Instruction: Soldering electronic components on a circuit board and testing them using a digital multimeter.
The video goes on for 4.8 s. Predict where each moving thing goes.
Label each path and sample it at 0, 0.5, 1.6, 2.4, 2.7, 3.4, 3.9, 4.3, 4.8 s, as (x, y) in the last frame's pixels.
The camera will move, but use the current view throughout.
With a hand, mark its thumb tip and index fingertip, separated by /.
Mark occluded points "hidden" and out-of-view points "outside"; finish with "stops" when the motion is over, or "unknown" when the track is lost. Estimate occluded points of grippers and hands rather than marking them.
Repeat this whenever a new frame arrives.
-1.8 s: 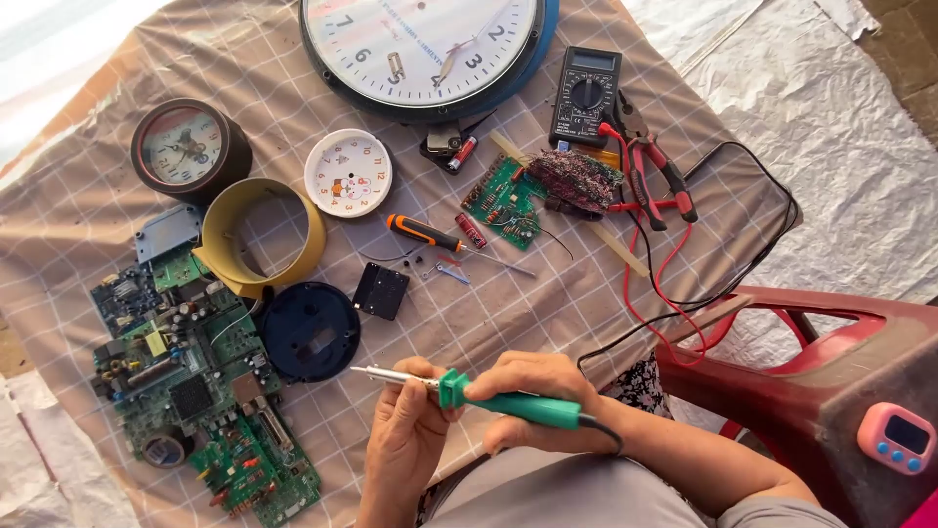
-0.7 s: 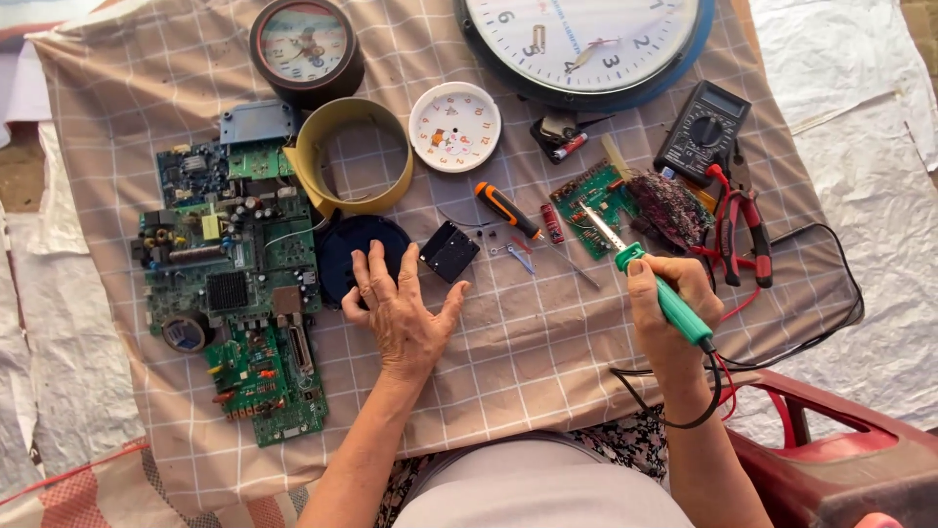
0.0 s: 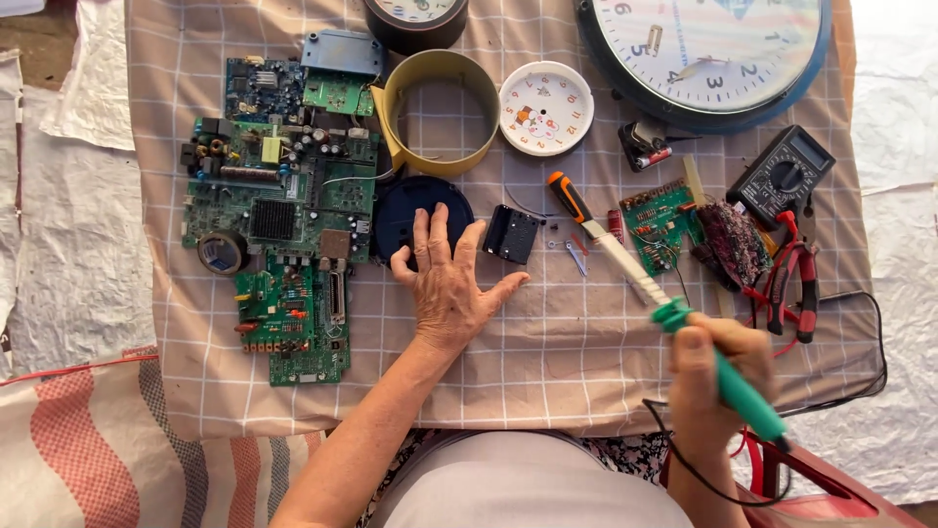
green soldering iron: (683, 326) (607, 315) (632, 326) (704, 293) (703, 294) (609, 326) (591, 319) (591, 319) (613, 320)
left hand: (524, 272)/(480, 223) (549, 273)/(503, 209) (510, 263)/(495, 206) (509, 264)/(495, 206) (509, 264)/(495, 206) stops
right hand: (695, 331)/(699, 334) (613, 324)/(621, 313) (638, 337)/(646, 328) (705, 282)/(716, 291) (704, 282)/(716, 292) (614, 336)/(622, 329) (594, 326)/(602, 325) (589, 319)/(599, 321) (609, 321)/(619, 322)

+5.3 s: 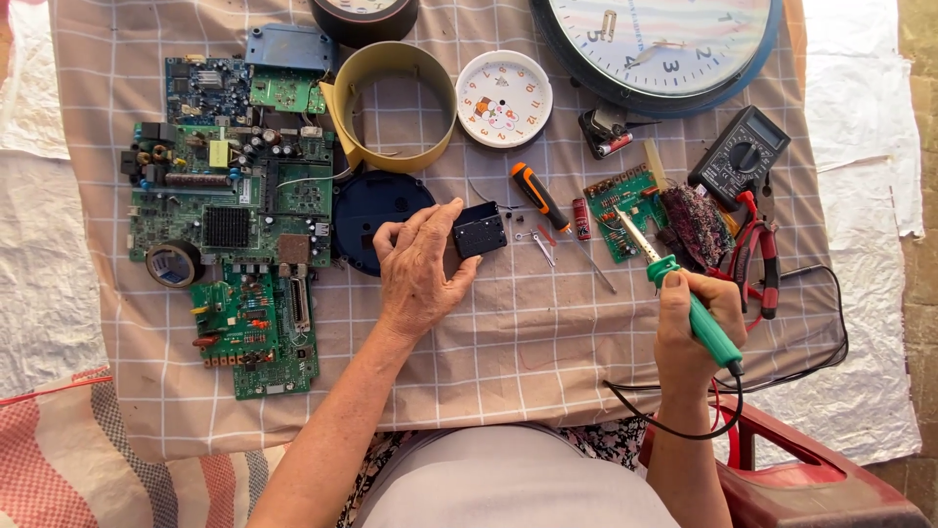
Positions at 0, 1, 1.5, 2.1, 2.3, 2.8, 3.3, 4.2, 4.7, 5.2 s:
green soldering iron: (671, 279) (658, 286) (538, 319) (532, 316) (533, 315) (667, 283) (664, 278) (574, 320) (570, 317) (646, 300)
right hand: (673, 270)/(681, 275) (662, 283)/(669, 284) (539, 331)/(550, 322) (531, 325)/(539, 321) (533, 323)/(539, 320) (669, 281)/(674, 285) (664, 269)/(675, 276) (579, 325)/(588, 318) (575, 323)/(583, 317) (648, 300)/(654, 303)

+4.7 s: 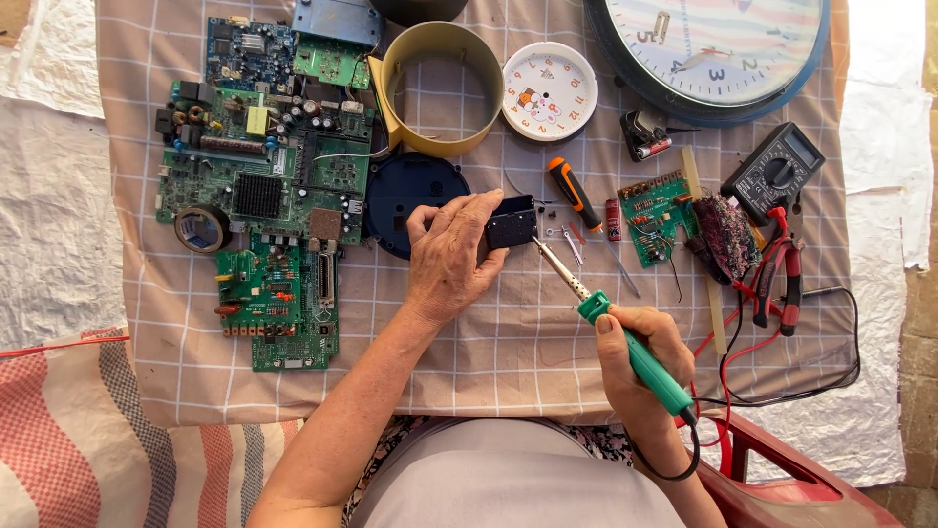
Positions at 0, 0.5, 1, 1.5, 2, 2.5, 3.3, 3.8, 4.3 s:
green soldering iron: (602, 315) (677, 305) (698, 284) (696, 286) (568, 320) (554, 310) (555, 310) (707, 285) (702, 284)
right hand: (607, 321)/(615, 317) (679, 305)/(685, 308) (703, 275)/(712, 281) (696, 279)/(706, 287) (567, 333)/(579, 323) (551, 318)/(559, 314) (552, 317)/(560, 315) (708, 279)/(716, 283) (712, 279)/(713, 288)

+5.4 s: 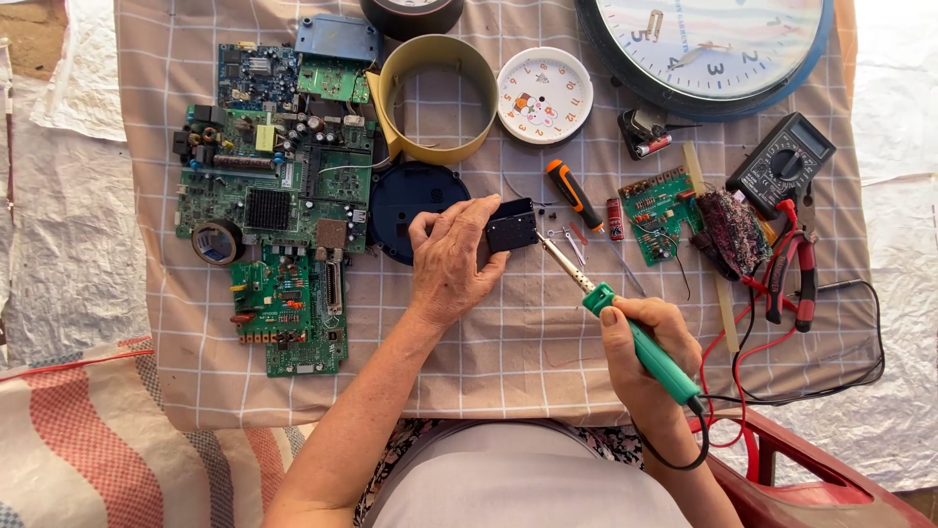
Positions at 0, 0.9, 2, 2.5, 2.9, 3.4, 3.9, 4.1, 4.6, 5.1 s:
green soldering iron: (607, 308) (614, 305) (699, 279) (687, 296) (574, 317) (574, 316) (576, 315) (587, 315) (698, 274) (694, 271)
right hand: (612, 313)/(620, 311) (612, 302)/(624, 304) (705, 268)/(713, 277) (688, 296)/(697, 296) (572, 323)/(582, 319) (572, 319)/(580, 319) (579, 317)/(586, 319) (585, 317)/(596, 316) (704, 271)/(711, 275) (701, 270)/(705, 275)

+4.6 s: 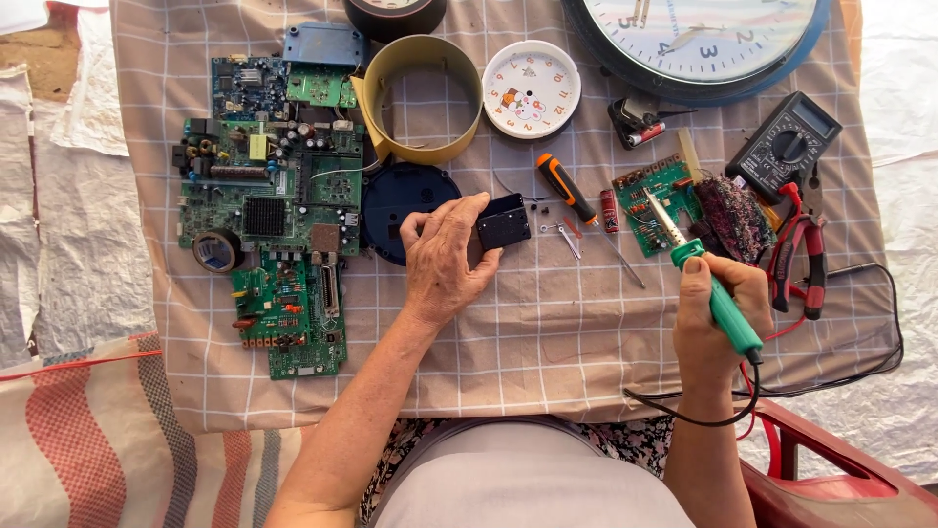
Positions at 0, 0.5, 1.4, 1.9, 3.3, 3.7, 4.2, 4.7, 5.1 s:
green soldering iron: (695, 264) (691, 262) (584, 310) (580, 307) (689, 264) (688, 264) (596, 303) (562, 305) (561, 305)
right hand: (700, 260)/(709, 264) (697, 260)/(702, 265) (583, 315)/(595, 311) (580, 308)/(591, 312) (691, 257)/(701, 264) (690, 256)/(699, 265) (593, 307)/(603, 303) (562, 310)/(571, 305) (562, 309)/(570, 306)

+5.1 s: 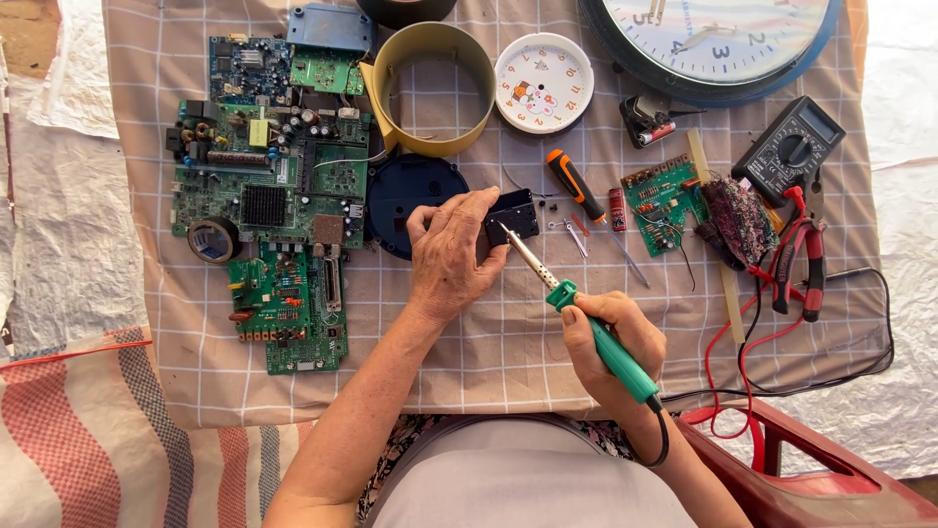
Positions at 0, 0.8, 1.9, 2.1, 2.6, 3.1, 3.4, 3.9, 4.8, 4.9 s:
green soldering iron: (569, 305) (713, 273) (687, 301) (629, 311) (607, 307) (608, 306) (610, 306) (707, 276) (703, 265) (703, 265)
right hand: (570, 309)/(578, 306) (721, 270)/(728, 274) (696, 303)/(706, 307) (632, 309)/(644, 310) (608, 307)/(618, 307) (611, 304)/(621, 308) (614, 303)/(623, 306) (708, 267)/(718, 271) (712, 261)/(716, 267) (714, 260)/(716, 266)

